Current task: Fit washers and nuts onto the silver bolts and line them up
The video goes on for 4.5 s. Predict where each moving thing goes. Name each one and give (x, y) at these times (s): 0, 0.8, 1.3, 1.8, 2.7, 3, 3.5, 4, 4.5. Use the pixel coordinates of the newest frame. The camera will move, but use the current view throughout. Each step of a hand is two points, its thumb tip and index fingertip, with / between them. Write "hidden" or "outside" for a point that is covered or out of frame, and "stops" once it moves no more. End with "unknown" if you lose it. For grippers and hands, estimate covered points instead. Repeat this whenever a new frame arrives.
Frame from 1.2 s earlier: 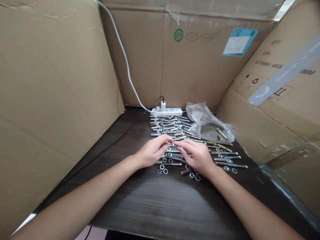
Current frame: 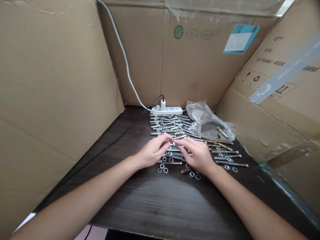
left hand: (170, 144)/(173, 144) (172, 144)/(170, 150) (171, 144)/(171, 146) (171, 145)/(170, 150) (172, 146)/(169, 154) (171, 146)/(173, 145) (171, 145)/(174, 146) (172, 146)/(171, 151) (170, 146)/(174, 147)

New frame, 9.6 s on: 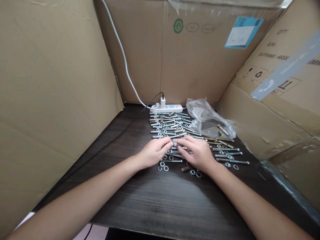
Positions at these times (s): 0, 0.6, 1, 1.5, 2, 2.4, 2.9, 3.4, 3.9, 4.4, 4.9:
left hand: (173, 144)/(168, 151) (171, 144)/(175, 145) (173, 144)/(169, 150) (171, 144)/(174, 145) (172, 144)/(172, 146) (172, 144)/(171, 149) (171, 144)/(173, 145) (172, 144)/(173, 146) (172, 144)/(172, 145) (171, 146)/(174, 143) (171, 145)/(171, 147)

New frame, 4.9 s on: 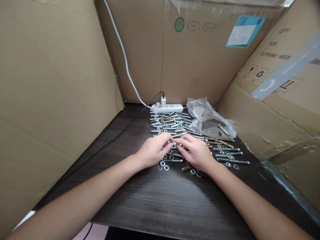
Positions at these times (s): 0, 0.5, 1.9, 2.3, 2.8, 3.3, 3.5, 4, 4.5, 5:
silver hex nut: (174, 143) (174, 143) (175, 145) (174, 146) (174, 145) (173, 146) (173, 146) (171, 144) (160, 139) (163, 145)
left hand: (172, 144)/(172, 146) (171, 144)/(171, 144) (171, 146)/(174, 145) (171, 145)/(171, 150) (171, 146)/(174, 146) (171, 145)/(166, 152) (174, 147)/(169, 153) (172, 143)/(166, 151) (163, 134)/(161, 141) (169, 140)/(169, 145)

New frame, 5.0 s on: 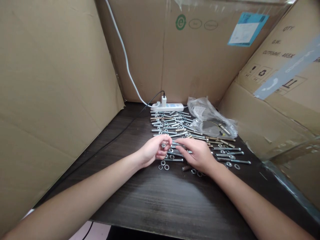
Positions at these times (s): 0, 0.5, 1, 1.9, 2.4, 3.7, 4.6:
long silver bolt: (175, 144) (180, 147) (185, 143) (247, 171) (237, 166) hidden (235, 167)
silver hex nut: (163, 145) hidden hidden (234, 164) hidden hidden hidden
left hand: (170, 139)/(170, 144) (179, 150)/(177, 152) (175, 144)/(172, 146) (234, 170)/(225, 167) (226, 166)/(220, 163) (248, 183)/(249, 181) (166, 147)/(169, 153)
right hand: (178, 148)/(174, 145) (177, 152)/(178, 148) (194, 145)/(195, 146) (251, 175)/(246, 171) (244, 170)/(240, 166) (256, 170)/(251, 166) (242, 178)/(240, 177)

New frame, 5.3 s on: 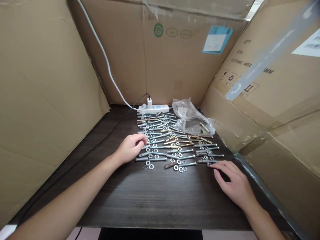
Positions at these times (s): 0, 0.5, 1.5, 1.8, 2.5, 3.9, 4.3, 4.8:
long silver bolt: (151, 159) (151, 159) (150, 161) (156, 161) (158, 150) (155, 146) stops
left hand: (142, 142)/(145, 146) (140, 142)/(143, 144) (138, 161)/(139, 162) (140, 158)/(141, 158) (145, 150)/(146, 148) (151, 153)/(152, 143) (153, 160)/(155, 143) (153, 160)/(155, 140)
right hand: (216, 172)/(211, 168) (212, 165)/(208, 164) (159, 161)/(160, 161) (160, 161)/(160, 161) (162, 153)/(162, 152) (155, 156)/(154, 151) (152, 155)/(152, 153) (151, 156)/(151, 157)

